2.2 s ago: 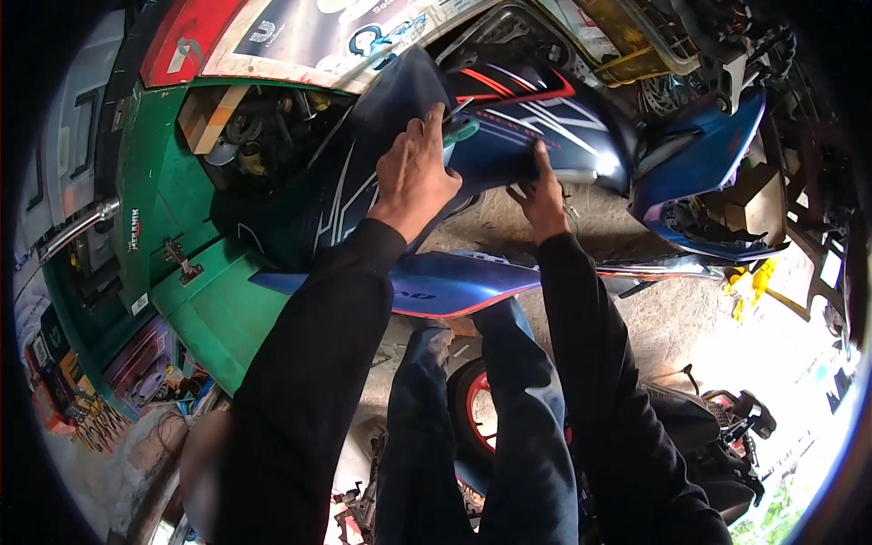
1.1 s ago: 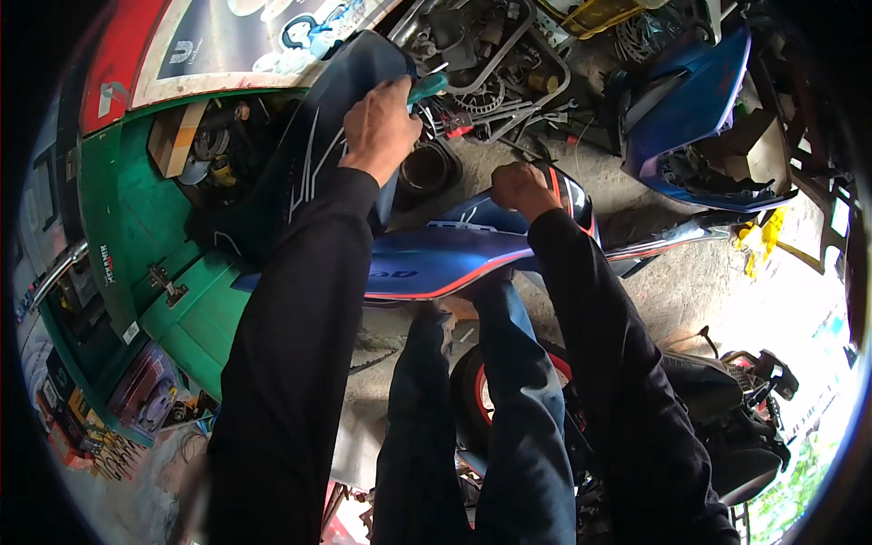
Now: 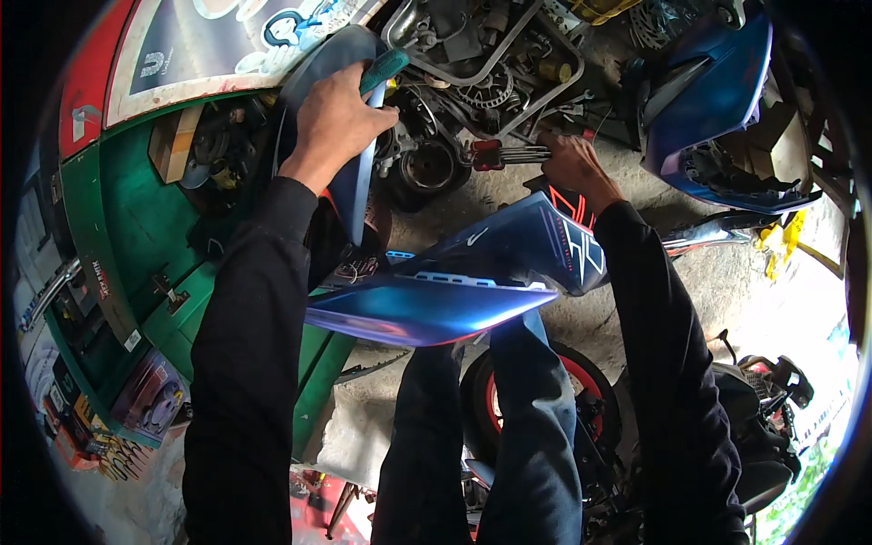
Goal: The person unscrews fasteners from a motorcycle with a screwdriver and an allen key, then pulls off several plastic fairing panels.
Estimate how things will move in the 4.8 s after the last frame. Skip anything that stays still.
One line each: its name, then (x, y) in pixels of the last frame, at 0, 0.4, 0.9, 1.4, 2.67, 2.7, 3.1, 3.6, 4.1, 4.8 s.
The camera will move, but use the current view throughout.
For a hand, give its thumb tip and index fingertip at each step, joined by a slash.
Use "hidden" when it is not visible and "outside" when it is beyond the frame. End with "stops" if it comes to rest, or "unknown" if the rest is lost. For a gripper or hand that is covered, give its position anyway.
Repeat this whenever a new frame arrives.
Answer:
green-handled screwdriver: (383, 69) (377, 74) (412, 92) (405, 33) (444, 108) (453, 109) (451, 113) (440, 97) (386, 41) (395, 35)
allen key set in red holder: (489, 155) (494, 138) (513, 114) (442, 37) (464, 117) (472, 114) (462, 115) (456, 81) (408, 38) (424, 37)
dark blue fairing panel with white line graphics: (334, 170) (326, 162) (324, 150) (325, 132) (337, 141) (337, 141) (337, 141) (337, 141) (329, 131) (350, 129)
metal parts tray: (456, 34) (456, 34) (456, 34) (456, 34) (440, 14) (453, 7) outside outside stops
left hand: (389, 108)/(369, 78) (384, 111)/(368, 78) (391, 115)/(388, 90) (459, 55)/(443, 67) (472, 127)/(458, 137) (478, 133)/(463, 142) (483, 136)/(469, 146) (476, 112)/(468, 116) (431, 56)/(424, 59) (441, 49)/(428, 65)
right hand: (553, 159)/(537, 138) (552, 166)/(551, 149) (539, 151)/(550, 144) (512, 109)/(512, 98) (478, 50)/(467, 31) (484, 40)/(478, 23) (550, 16)/(549, 5) (551, 27)/(546, 21) (498, 66)/(508, 46) (524, 71)/(527, 68)

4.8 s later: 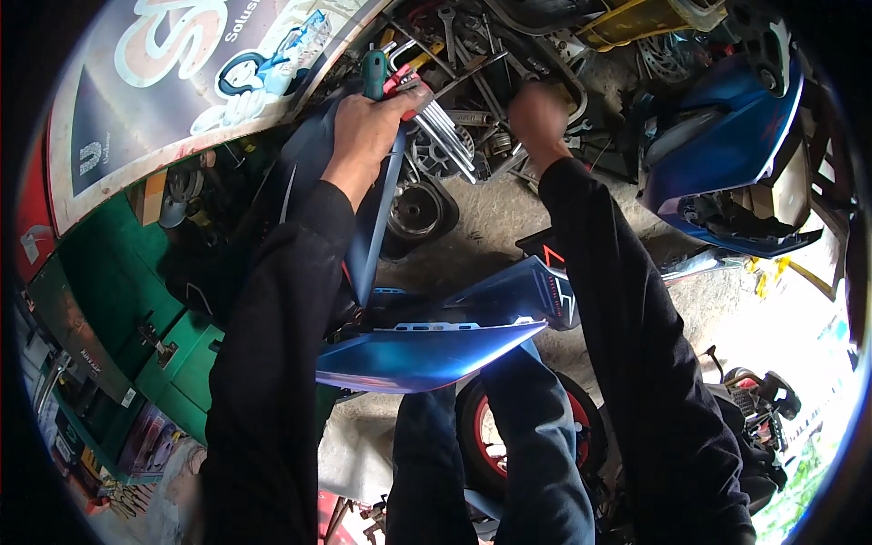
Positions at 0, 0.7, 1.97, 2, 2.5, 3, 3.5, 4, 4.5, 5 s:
green-handled screwdriver: (373, 74) (357, 77) hidden hidden hidden (275, 203) (394, 373) (485, 470) (523, 520) (541, 519)
allen key set in red holder: (405, 90) (397, 93) (401, 152) (397, 154) (392, 172) (345, 223) (420, 443) (502, 478) (522, 522) (530, 519)
single silver allen key: hidden hidden (469, 278) (466, 280) (463, 292) (469, 335) (502, 448) (518, 504) (526, 535) (511, 523)
dark blue fairing panel with white line graphics: (324, 191) (329, 189) (302, 240) stops
left hand: (426, 90)/(411, 108) (411, 92)/(396, 104) (374, 153)/(386, 182) (370, 156)/(381, 182) (361, 169)/(366, 211) (350, 268)/(360, 236) (398, 456)/(436, 428) (499, 487)/(510, 467) (523, 526)/(526, 518) (519, 523)/(526, 515)
right hand: (516, 103)/(520, 99) (515, 95)/(529, 94) (512, 313)/(500, 317) (511, 316)/(499, 318) (504, 335)/(491, 329) (502, 385)/(491, 378) (445, 464)/(440, 448) (489, 502)/(495, 492) (505, 541)/(512, 539) (527, 527)/(520, 520)

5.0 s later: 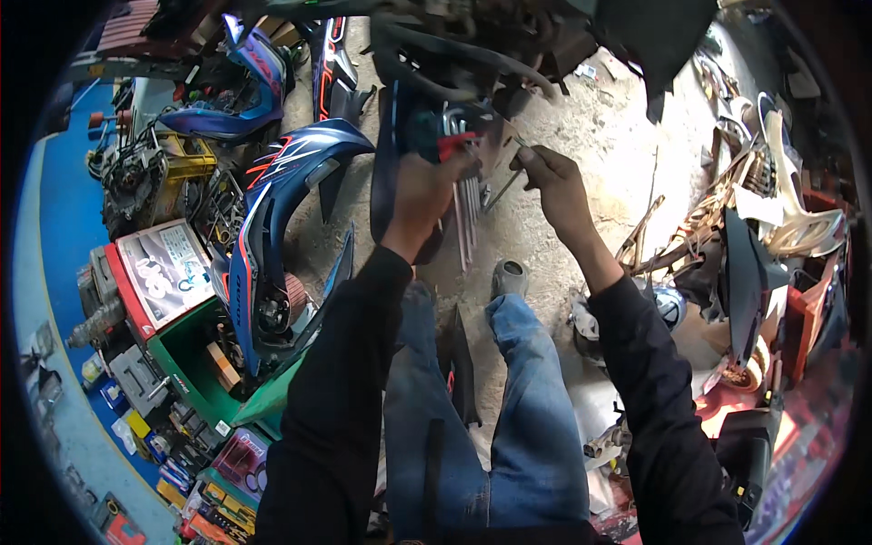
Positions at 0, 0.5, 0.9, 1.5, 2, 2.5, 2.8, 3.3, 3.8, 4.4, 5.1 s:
green-handled screwdriver: (424, 134) (453, 103) (483, 136) (479, 115) (482, 112) (477, 104) (479, 104) (464, 106) (457, 134) (401, 205) (372, 235)
allen key set in red holder: (458, 150) (471, 128) (496, 156) (493, 138) (490, 135) (483, 130) (484, 129) (478, 133) (488, 154) (443, 213) (408, 234)
single silver allen key: (505, 185) (482, 202) (471, 197) (472, 199) (473, 200) (472, 203) (471, 204) (495, 146) (488, 178) (491, 183) (544, 148)
left hand: (472, 171)/(463, 158) (490, 134)/(475, 132) (510, 162)/(495, 154) (510, 143)/(495, 137) (506, 141)/(489, 136) (497, 137)/(482, 126) (498, 136)/(482, 124) (491, 132)/(478, 122) (498, 156)/(489, 151) (455, 227)/(448, 206) (421, 251)/(414, 231)
right hand: (525, 152)/(514, 167) (498, 172)/(488, 174) (486, 163)/(479, 168) (486, 175)/(485, 169) (486, 167)/(480, 175) (489, 166)/(483, 169) (483, 165)/(476, 167) (503, 151)/(493, 150) (495, 142)/(485, 144) (503, 142)/(498, 151) (535, 149)/(528, 152)

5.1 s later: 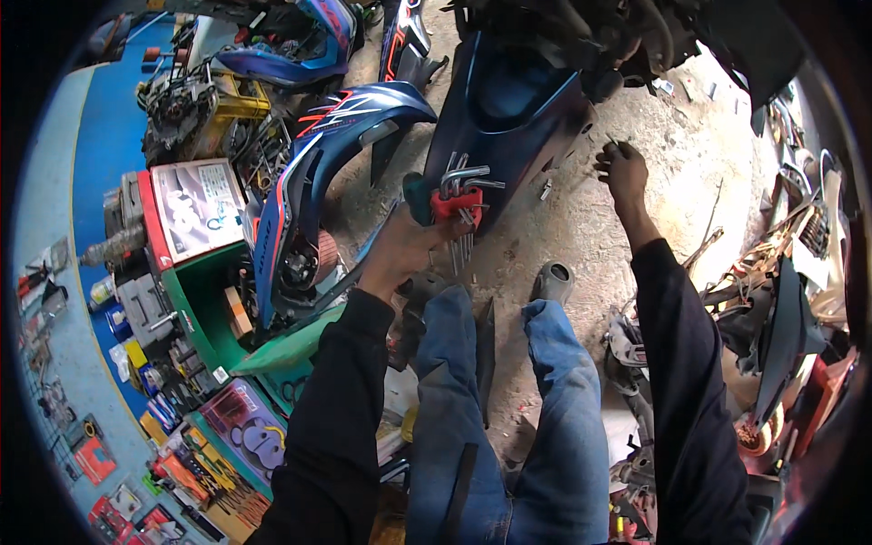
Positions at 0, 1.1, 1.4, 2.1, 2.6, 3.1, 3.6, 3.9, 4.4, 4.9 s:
green-handled screwdriver: (417, 198) (397, 243) (379, 241) (287, 229) (256, 222) (241, 204) (247, 199) (250, 201) (256, 204) (224, 211)
allen key set in red holder: (458, 204) (382, 263) (356, 267) (242, 238) (215, 226) (206, 193) (230, 176) (252, 160) (245, 170) (245, 170)
single silver allen key: (614, 146) (409, 219) (373, 227) hidden hidden hidden hidden hidden hidden hidden
dark blue fairing panel with white line graphics: hidden (252, 231) (252, 231) (252, 231) (252, 231) (252, 231) (252, 231) (248, 239) (240, 240) (227, 240)
left hand: (470, 226)/(465, 203) (425, 271)/(418, 258) (403, 261)/(410, 249) (298, 225)/(310, 227) (262, 214)/(270, 219) (244, 192)/(255, 191) (255, 184)/(252, 196) (278, 212)/(258, 211) (265, 215)/(247, 213) (230, 218)/(221, 215)
right hand: (605, 145)/(597, 147) (412, 179)/(407, 178) (374, 213)/(371, 206) (287, 223)/(291, 218) (248, 211)/(248, 209) (244, 187)/(241, 180) (275, 170)/(278, 168) (289, 155)/(291, 151) (294, 188)/(290, 188) (282, 205)/(281, 196)

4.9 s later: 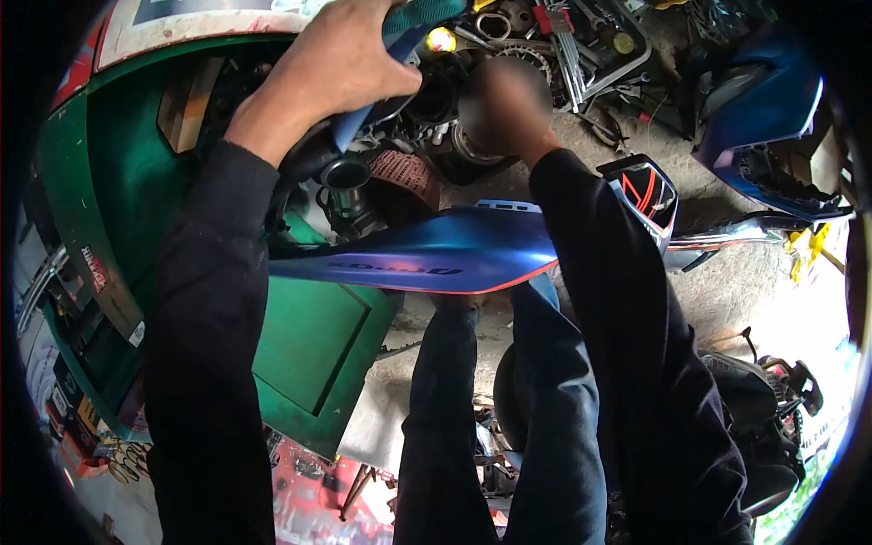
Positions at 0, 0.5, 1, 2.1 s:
green-handled screwdriver: (421, 15) (402, 6) outside outside
dark blue fairing panel with white line graphics: (341, 116) (328, 108) (333, 101) (349, 83)
round finned metal pulley: (501, 109) (518, 87) (516, 97) (492, 142)
left hand: (409, 62)/(402, 0) (408, 47)/outside (394, 43)/(376, 11) (400, 50)/(382, 31)
right hand: (464, 87)/(480, 68) (523, 95)/(534, 90) (515, 109)/(514, 83) (520, 101)/(517, 80)

